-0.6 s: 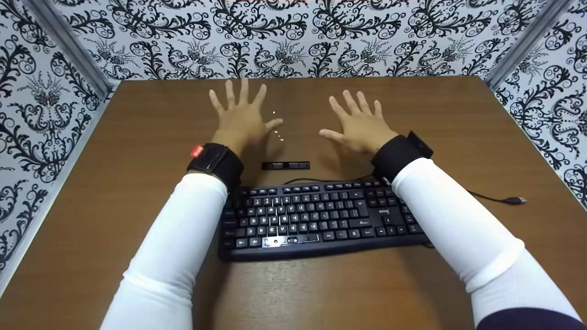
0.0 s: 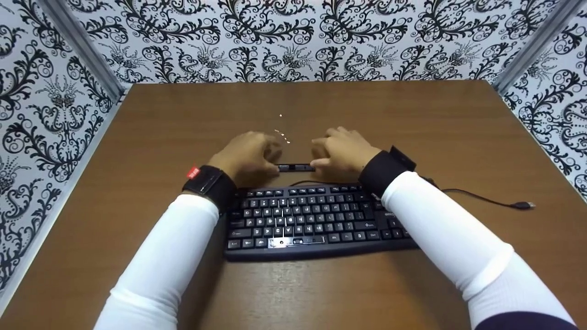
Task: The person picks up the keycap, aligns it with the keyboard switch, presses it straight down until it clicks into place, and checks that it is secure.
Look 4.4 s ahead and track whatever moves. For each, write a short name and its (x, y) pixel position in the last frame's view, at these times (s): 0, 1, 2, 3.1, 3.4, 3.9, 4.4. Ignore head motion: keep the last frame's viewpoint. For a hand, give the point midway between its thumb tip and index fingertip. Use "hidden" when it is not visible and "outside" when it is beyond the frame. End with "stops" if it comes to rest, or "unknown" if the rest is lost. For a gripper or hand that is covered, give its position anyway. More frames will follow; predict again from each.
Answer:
black spacebar keycap: (294, 168) (299, 169) (301, 170) (295, 204) (297, 230) (298, 238) (298, 238)
left hand: (279, 167) (284, 178) (283, 178) (283, 212) (285, 235) (286, 247) (288, 245)
right hand: (314, 157) (322, 174) (314, 175) (313, 207) (314, 233) (312, 242) (311, 243)

